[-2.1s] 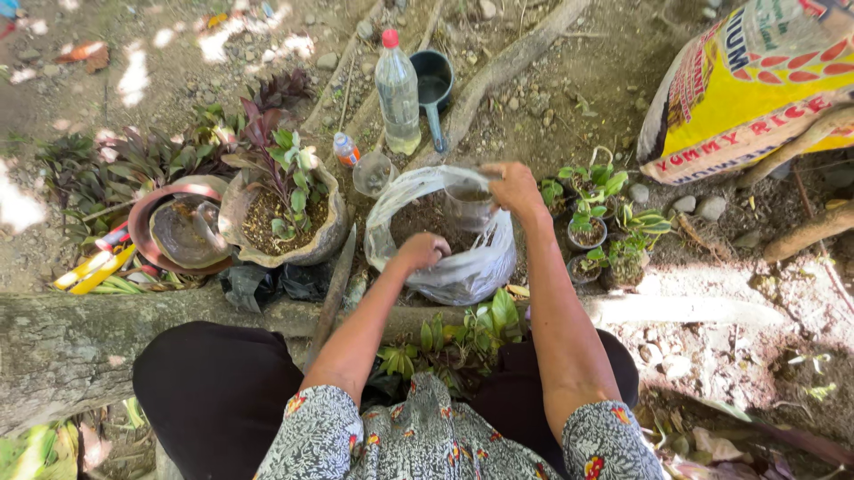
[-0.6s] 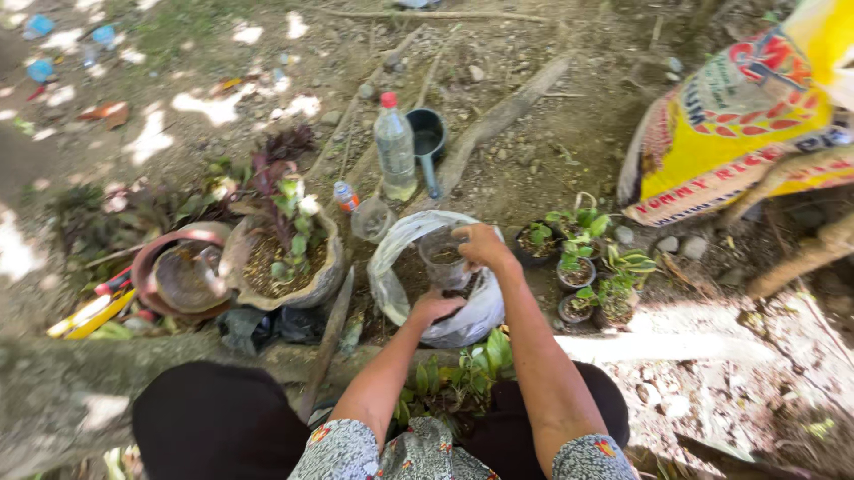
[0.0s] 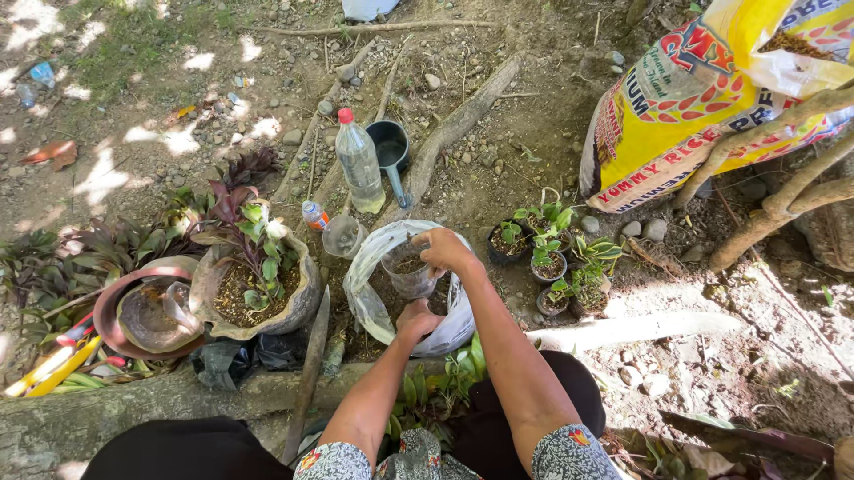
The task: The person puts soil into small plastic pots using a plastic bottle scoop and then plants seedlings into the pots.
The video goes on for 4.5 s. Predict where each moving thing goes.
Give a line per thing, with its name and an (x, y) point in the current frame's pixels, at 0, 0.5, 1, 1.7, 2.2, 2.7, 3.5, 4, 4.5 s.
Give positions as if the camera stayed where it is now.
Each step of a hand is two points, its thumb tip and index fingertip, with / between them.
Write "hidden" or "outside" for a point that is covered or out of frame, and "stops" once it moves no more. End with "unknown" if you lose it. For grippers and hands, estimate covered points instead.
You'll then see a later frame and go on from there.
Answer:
clear cut plastic bottle cup: (410, 269) (418, 267) (416, 265) (428, 260) (424, 259) (429, 258) stops
left hand: (454, 319)/(427, 304) (431, 302)/(421, 294) (441, 313)/(434, 305) (461, 317)/(426, 286) (432, 299)/(420, 281) (450, 323)/(422, 279) (421, 292)/(407, 271) (430, 282)/(411, 280) (407, 276)/(401, 263)
right hand: (430, 257)/(416, 243) (437, 257)/(424, 243) (437, 255)/(424, 240) (449, 253)/(436, 238) (448, 251)/(433, 235) (450, 249)/(436, 233) (446, 244)/(434, 227) stops

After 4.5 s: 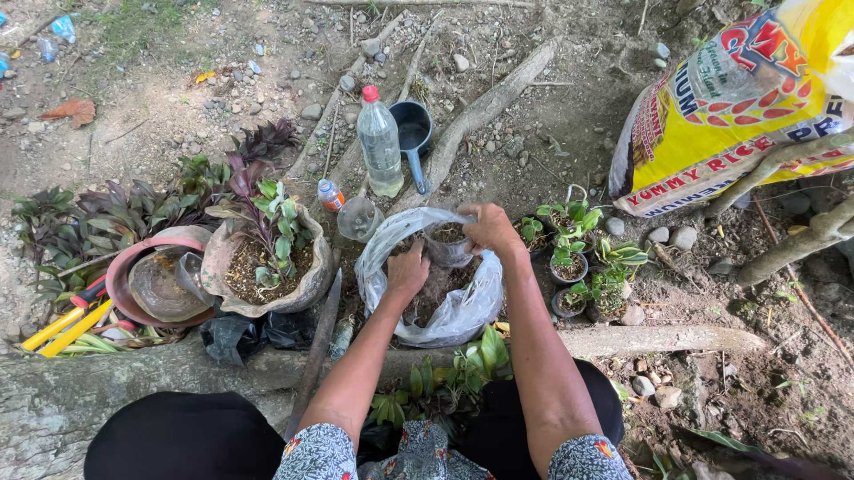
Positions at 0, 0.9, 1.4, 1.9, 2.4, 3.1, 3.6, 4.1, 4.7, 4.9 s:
clear cut plastic bottle cup: (450, 239) (457, 235) (471, 221) (479, 216) (469, 227) (453, 241) (453, 241) (461, 231) stops
left hand: (425, 260)/(420, 246) (425, 259)/(426, 247) (422, 219)/(428, 217) (433, 241)/(431, 237) (443, 294)/(431, 268) (429, 264)/(425, 258) (428, 254)/(421, 249) (403, 284)/(402, 275) (417, 265)/(424, 261) (412, 246)/(417, 240)
right hand: (472, 232)/(460, 211) (476, 229)/(465, 208) (496, 217)/(487, 194) (504, 214)/(495, 193) (493, 222)/(480, 199) (476, 234)/(462, 213) (478, 232)/(464, 212) (486, 228)/(472, 202) (484, 228)/(468, 207) (481, 229)/(465, 209)

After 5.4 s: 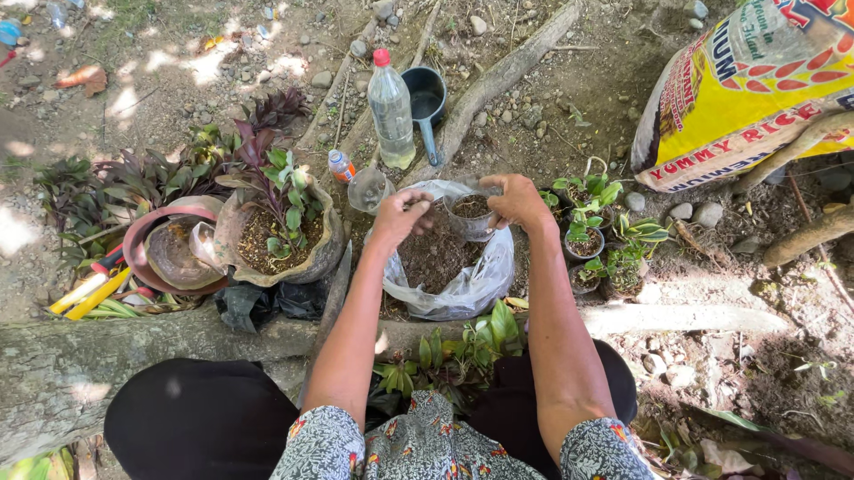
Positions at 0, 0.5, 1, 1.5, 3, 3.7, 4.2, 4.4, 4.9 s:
clear cut plastic bottle cup: (471, 212) (474, 214) (471, 217) (467, 218) (452, 219) (444, 214) (450, 217) (453, 224) (465, 198)
left hand: (426, 207)/(429, 201) (420, 218)/(421, 217) (439, 235)/(429, 227) (454, 261)/(442, 236) (446, 221)/(437, 203) (433, 191)/(435, 188) (472, 99)/(429, 44) (418, 182)/(416, 184) (458, 268)/(446, 238)
right hand: (498, 208)/(482, 184) (499, 209)/(483, 186) (497, 209)/(482, 188) (493, 211)/(477, 191) (468, 216)/(455, 191) (466, 210)/(454, 184) (472, 216)/(457, 195) (477, 219)/(460, 199) (488, 200)/(474, 174)

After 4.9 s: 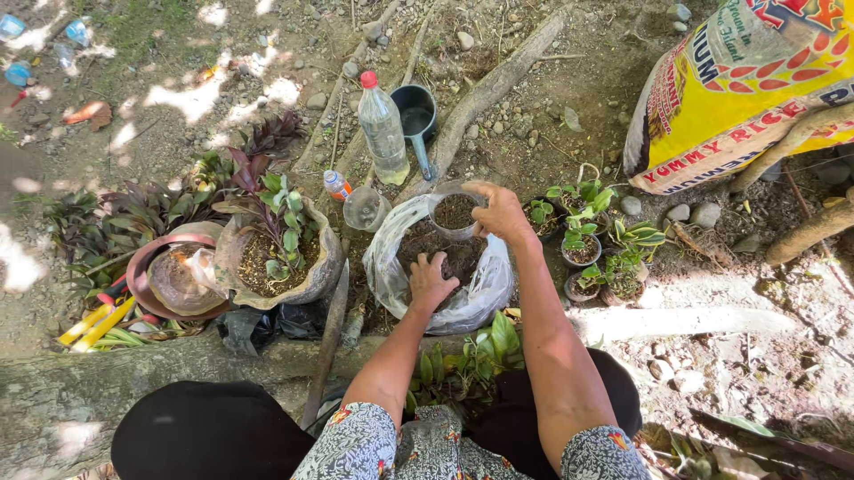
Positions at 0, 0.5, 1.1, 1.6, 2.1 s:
clear cut plastic bottle cup: (456, 215) (453, 231) (434, 243) stops
left hand: (457, 283)/(443, 254) (421, 237)/(420, 230) (423, 206)/(426, 205) (430, 248)/(437, 253) (422, 231)/(426, 236)
right hand: (479, 215)/(464, 190) (476, 229)/(463, 210) (454, 239)/(437, 218) (452, 233)/(428, 218) (452, 231)/(430, 215)

